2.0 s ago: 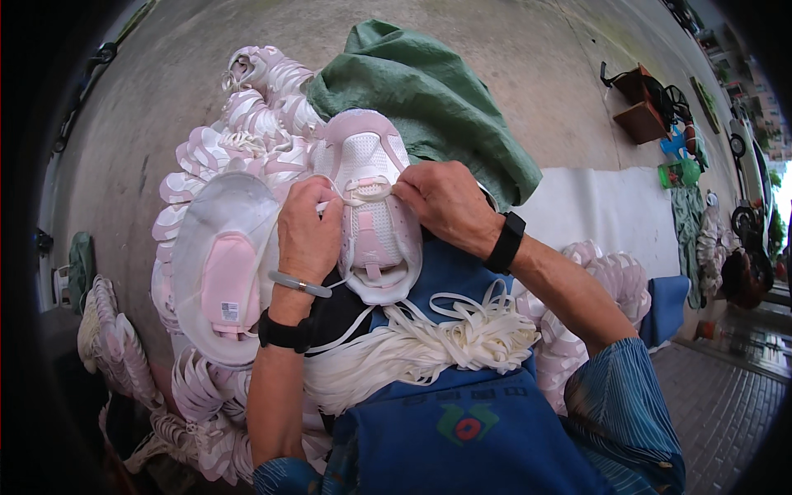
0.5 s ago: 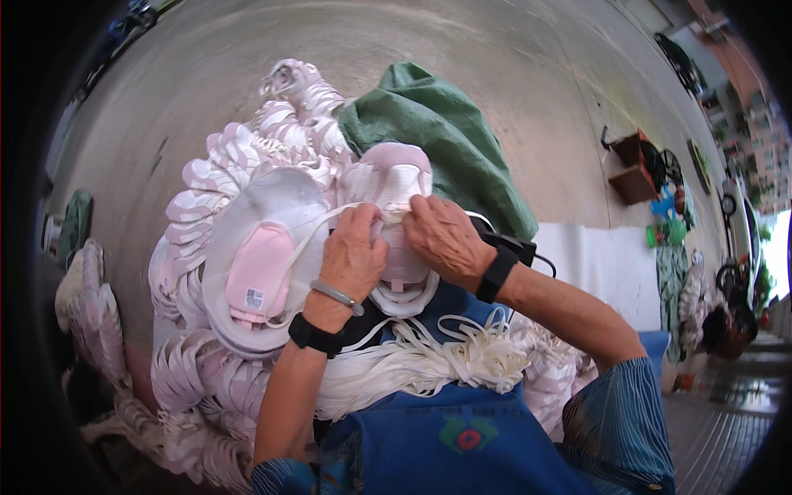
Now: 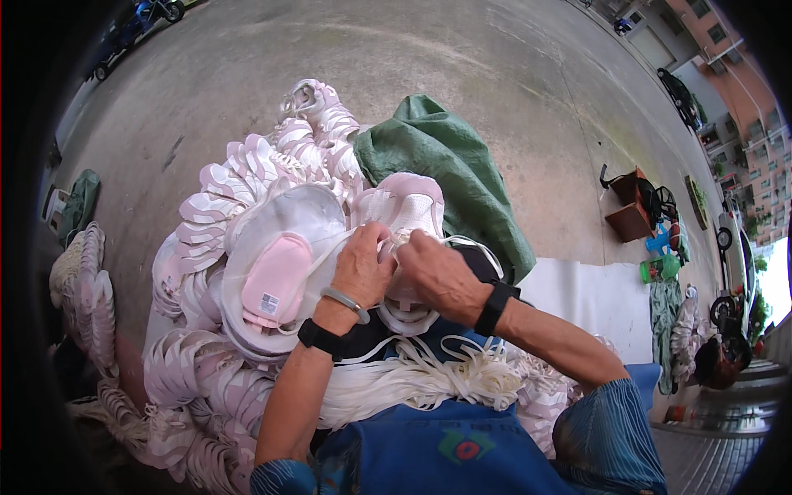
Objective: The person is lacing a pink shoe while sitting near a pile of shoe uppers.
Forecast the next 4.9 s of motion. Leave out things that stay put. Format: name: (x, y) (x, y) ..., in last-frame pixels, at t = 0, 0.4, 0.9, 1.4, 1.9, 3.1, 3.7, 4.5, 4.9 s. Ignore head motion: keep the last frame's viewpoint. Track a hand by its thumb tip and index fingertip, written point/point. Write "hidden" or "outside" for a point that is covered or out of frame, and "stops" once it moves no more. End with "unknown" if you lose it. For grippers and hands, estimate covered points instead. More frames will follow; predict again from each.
pink and white shoe upper: (406, 245) (402, 243) (406, 239) (407, 249) (429, 252) (405, 255) (421, 248) (427, 245) (412, 245)
white shoelace: (397, 239) (395, 240) (400, 237) (414, 244) (433, 253) (431, 252) (406, 247) (412, 247) (394, 239)
left hand: (387, 253)/(384, 239) (380, 248)/(381, 239) (396, 250)/(391, 239) (397, 265)/(416, 301) (523, 421)/(515, 417) (383, 242)/(380, 247) (384, 260)/(389, 268) (407, 343)/(402, 331) (349, 279)/(364, 285)
right hand: (415, 268)/(414, 258) (408, 262)/(412, 255) (405, 249)/(411, 248) (422, 474)/(424, 470) (478, 292)/(455, 323) (480, 346)/(471, 367) (362, 371)/(367, 367) (392, 309)/(403, 313) (391, 316)/(388, 318)

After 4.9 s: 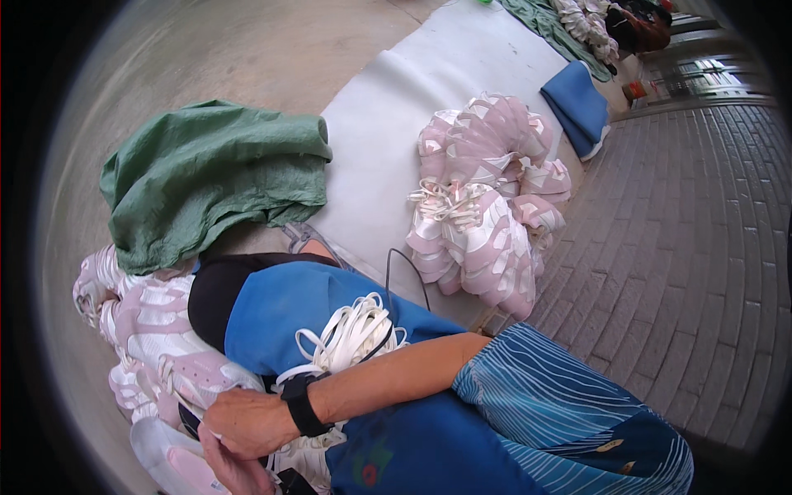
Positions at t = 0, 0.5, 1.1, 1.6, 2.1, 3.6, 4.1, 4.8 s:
pink and white shoe upper: (179, 349) (184, 355) (167, 389) (168, 389) (171, 386) (182, 362) stops
white shoelace: (168, 379) (191, 391) (168, 389) (167, 387) (167, 382) (177, 360) stops
left hand: (199, 432)/(209, 411) (208, 422)/(224, 400) outside/(230, 489) outside unknown
right hand: (230, 438)/(234, 430) (246, 455)/(255, 446) (226, 307)/(249, 323) (244, 230)/(264, 240) (239, 211)/(261, 202) (229, 330)/(231, 320) (241, 338)/(235, 335) (191, 347)/(191, 339)

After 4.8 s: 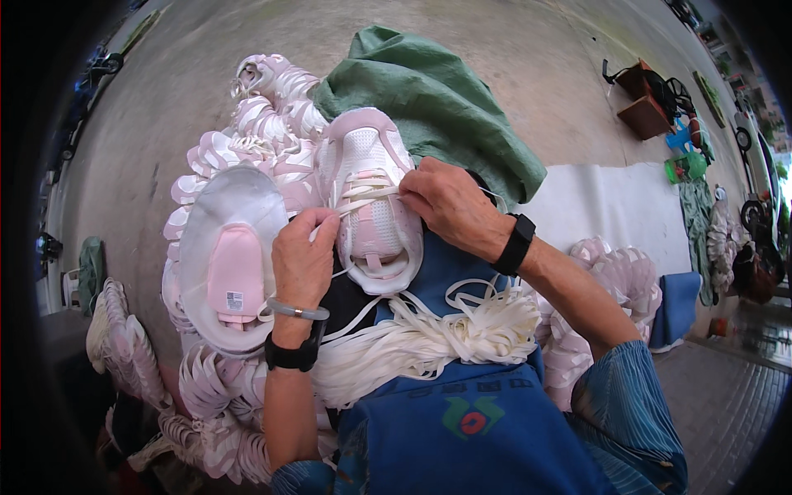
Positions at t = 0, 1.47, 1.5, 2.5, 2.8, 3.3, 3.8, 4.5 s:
pink and white shoe upper: (371, 198) (374, 193) (373, 195) (368, 183) (366, 180) (363, 178) (365, 179) (371, 178)
left hand: (333, 217)/(329, 218) (358, 210)/(347, 208) (364, 213)/(351, 208) (349, 230)/(342, 206) (336, 222)/(333, 205) (351, 222)/(342, 196) (342, 221)/(335, 196) (339, 213)/(336, 200)
right hand: (411, 198)/(412, 195) (404, 211)/(417, 197) (404, 215)/(419, 196) (390, 221)/(397, 214) (382, 223)/(387, 217) (392, 213)/(401, 208) (392, 207)/(403, 199) (382, 256)/(382, 247)

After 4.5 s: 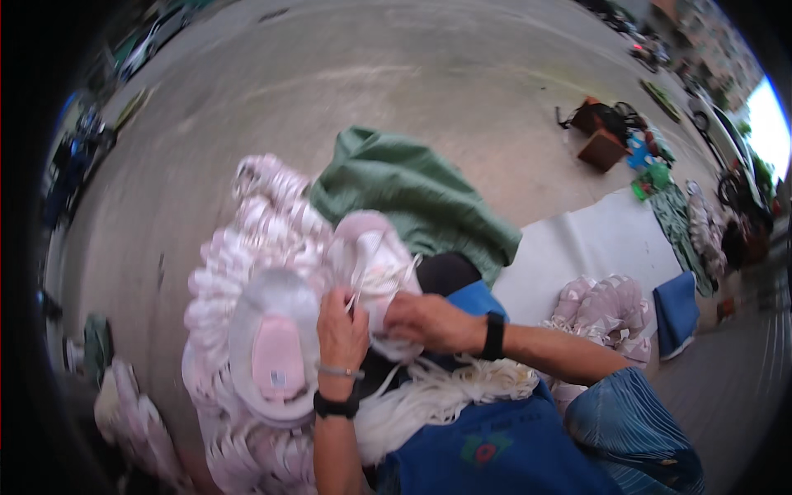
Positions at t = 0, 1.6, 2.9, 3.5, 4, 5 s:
pink and white shoe upper: (376, 275) (383, 279) (391, 284) (390, 287) (376, 289) (377, 292)
white shoelace: (376, 277) (382, 283) (392, 287) (389, 286) (376, 285) (375, 292)
left hand: (355, 305)/(351, 296) (379, 345)/(384, 337) (219, 431)/(226, 435) (190, 408)/(192, 383) (372, 301)/(365, 296) (342, 302)/(340, 307)
right hand: (396, 333)/(394, 327) (418, 367)/(426, 377) (613, 235)/(613, 246) (418, 283)/(417, 276) (393, 281)/(399, 282) (404, 288)/(404, 281)

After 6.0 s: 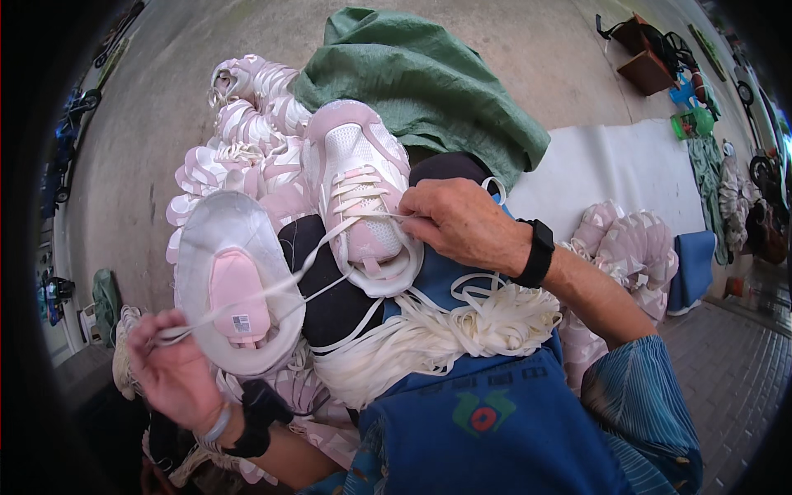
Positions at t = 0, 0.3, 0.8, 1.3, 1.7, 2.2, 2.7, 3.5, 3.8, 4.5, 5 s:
pink and white shoe upper: (361, 198) (361, 199) (356, 198) (355, 208) (315, 276) (365, 201) (360, 198) (366, 191) (367, 188) (362, 193) (360, 194)
white shoelace: (359, 203) (358, 202) (354, 206) (343, 207) (312, 267) (361, 196) (358, 195) (361, 203) stops
left hand: (137, 341)/(146, 325) (134, 390)/(137, 378) (319, 273)/(345, 275) (140, 387)/(153, 377) (120, 418)/(114, 408) (206, 324)/(201, 297) (295, 276)/(303, 268) (369, 287)/(369, 292) (355, 270)/(372, 273) (371, 257)/(377, 275) unknown
right hand: (418, 223)/(415, 211) (416, 212)/(414, 202) (381, 270)/(364, 259) (371, 208)/(368, 205) (717, 72)/(704, 61) (412, 277)/(393, 271) (380, 249)/(378, 263) (384, 272)/(403, 301) (401, 272)/(407, 301) (404, 219)/(390, 206) (397, 229)/(396, 220)

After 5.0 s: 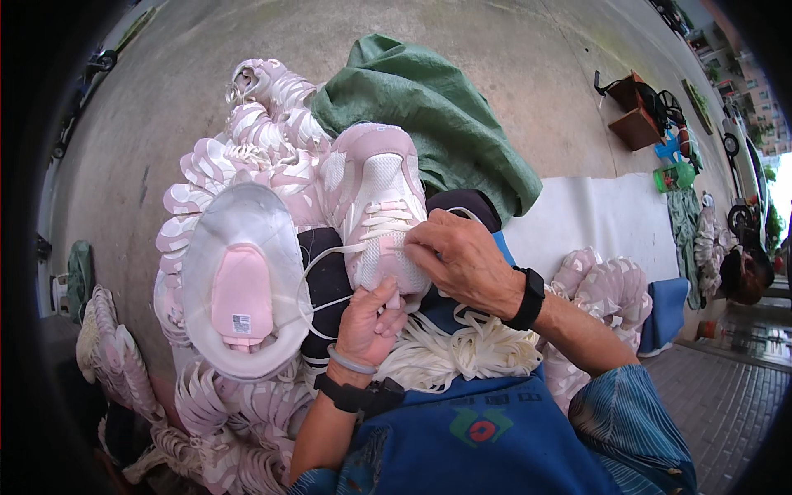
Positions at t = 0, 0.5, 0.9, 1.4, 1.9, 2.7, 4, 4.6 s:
white shoelace: (386, 222) (385, 221) (384, 221) (382, 221) (382, 222) (371, 225) (362, 247) (342, 261)
right hand: (416, 252)/(415, 243) (416, 242)/(421, 242) (415, 244)/(422, 241) (411, 244)/(417, 240) (405, 249)/(405, 237) (395, 262)/(391, 250) (384, 237)/(377, 227) (351, 250)/(352, 255)

